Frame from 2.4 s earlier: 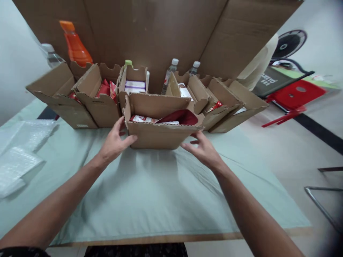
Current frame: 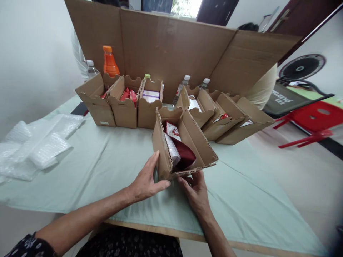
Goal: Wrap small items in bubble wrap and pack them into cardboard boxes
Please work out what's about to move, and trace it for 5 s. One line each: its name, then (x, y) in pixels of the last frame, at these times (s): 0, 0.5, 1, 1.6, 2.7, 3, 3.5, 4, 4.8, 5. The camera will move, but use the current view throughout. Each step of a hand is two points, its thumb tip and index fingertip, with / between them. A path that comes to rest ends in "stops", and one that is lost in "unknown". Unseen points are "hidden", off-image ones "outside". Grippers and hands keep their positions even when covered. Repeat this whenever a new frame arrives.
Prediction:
cardboard box with maroon item and packet: (181, 145) (180, 138) (180, 131) (177, 124) (176, 99) stops
small bubble-wrapped bundle: (172, 150) (175, 143) (174, 137) (169, 127) (168, 105) stops
cardboard box with white and purple packs: (151, 101) (151, 101) (151, 101) (151, 101) (151, 101) (151, 101) (146, 106) (189, 152) (170, 130) (169, 130)
left hand: (168, 182)/(159, 150) (167, 171)/(162, 147) (165, 161)/(164, 143) (161, 152)/(159, 140) (161, 158)/(166, 156) (160, 160)/(165, 156) (129, 129)/(129, 127) (137, 132)/(142, 134) (138, 134)/(140, 139) (138, 138)/(140, 140)
right hand: (179, 177)/(186, 168) (179, 168)/(185, 162) (179, 168)/(186, 156) (168, 166)/(166, 153) (166, 143)/(162, 139) (156, 119)/(157, 104) (153, 122)/(151, 122) (232, 173)/(241, 163) (180, 155)/(180, 152) (182, 158)/(180, 155)

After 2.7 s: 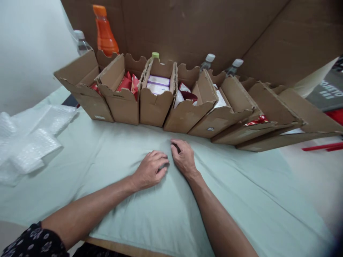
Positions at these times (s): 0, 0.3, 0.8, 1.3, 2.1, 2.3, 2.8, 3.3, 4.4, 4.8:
cardboard box with white and purple packs: (158, 91) (158, 91) (145, 104) (205, 173) (182, 140) (178, 138) stops
wide bubble wrap sheet: hidden hidden hidden hidden hidden hidden hidden (7, 142) outside outside
left hand: (165, 168)/(171, 165) (163, 168)/(170, 164) (126, 129)/(127, 125) (136, 135)/(142, 136) (136, 138)/(140, 143) (137, 141)/(140, 142) (127, 214)/(133, 189) (128, 211)/(140, 200) unknown
right hand: (172, 146)/(168, 142) (161, 120)/(164, 99) (157, 124)/(154, 123) (274, 218)/(288, 200) (189, 165)/(189, 159) (191, 167)/(188, 162) (167, 220)/(165, 197) (168, 220)/(159, 204) (159, 174)/(157, 165) (159, 175)/(156, 170)

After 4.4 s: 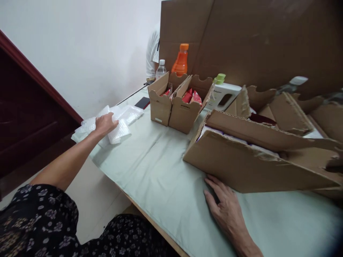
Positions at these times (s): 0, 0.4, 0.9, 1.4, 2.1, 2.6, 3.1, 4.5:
wide bubble wrap sheet: (125, 117) (124, 113) (228, 249) (209, 190) (219, 203) outside (210, 232) (203, 228)
right hand: (206, 189)/(203, 179) (207, 189)/(202, 184) (239, 228)/(211, 196) (231, 200)/(226, 190) (223, 254)/(234, 213) outside (245, 234)/(271, 223) outside/(212, 255)

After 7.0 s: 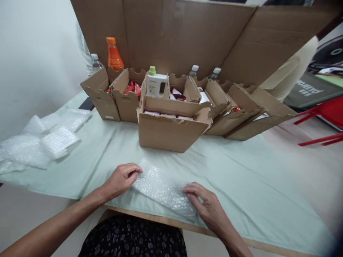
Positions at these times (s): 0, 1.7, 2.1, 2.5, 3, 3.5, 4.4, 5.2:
cardboard box with white and purple packs: (171, 125) (171, 125) (171, 123) (156, 146) (182, 159) (162, 139) (142, 121) (155, 97)
wide bubble wrap sheet: (163, 190) (172, 118) (173, 115) (157, 143) (179, 160) (163, 136) (142, 121) (157, 91)
left hand: (136, 169)/(142, 173) (152, 103)/(150, 103) unknown

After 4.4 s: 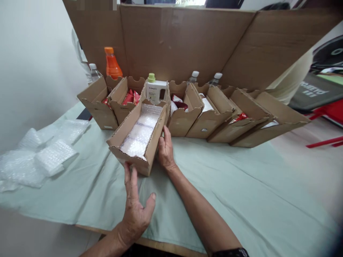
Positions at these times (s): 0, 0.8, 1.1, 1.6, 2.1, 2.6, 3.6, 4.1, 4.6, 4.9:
cardboard box with white and purple packs: (140, 136) (154, 109) (157, 104) (156, 95) stops
wide bubble wrap sheet: (141, 132) (156, 101) (157, 96) (156, 92) stops
cardboard box with red snack bags: (126, 96) (126, 96) (126, 96) (126, 96) (121, 103) (121, 147) (169, 134) (172, 130) (171, 135) (171, 135)
right hand: (161, 137)/(163, 124) (170, 136)/(167, 134) (171, 136)/(168, 134) (166, 138)/(163, 138) (131, 108)/(128, 105) (163, 158)/(161, 158) (182, 156)/(183, 152) (180, 159)/(185, 158) stops

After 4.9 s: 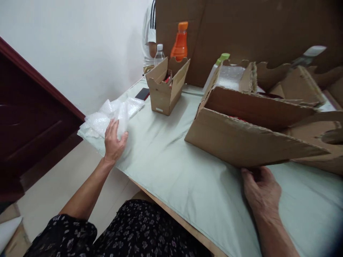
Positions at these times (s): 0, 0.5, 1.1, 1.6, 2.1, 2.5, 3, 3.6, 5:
long bubble wrap strip: (122, 120) (206, 173) (235, 190) (247, 195) (256, 198) (255, 208) (251, 224) (254, 202) (216, 208)
left hand: (127, 132)/(121, 120) (187, 164)/(190, 158) (191, 167)/(194, 166) (225, 196)/(203, 189) (218, 188)/(197, 181) (210, 182)/(198, 183) (206, 183)/(201, 183) (195, 175)/(191, 180) (157, 160)/(159, 160)
right hand: (242, 168)/(247, 167) (236, 199)/(259, 180) (289, 197)/(277, 199) (297, 212)/(278, 204) (318, 219)/(300, 212) (320, 239)/(288, 220) (302, 254)/(274, 241) (326, 229)/(307, 221) outside/(310, 256)

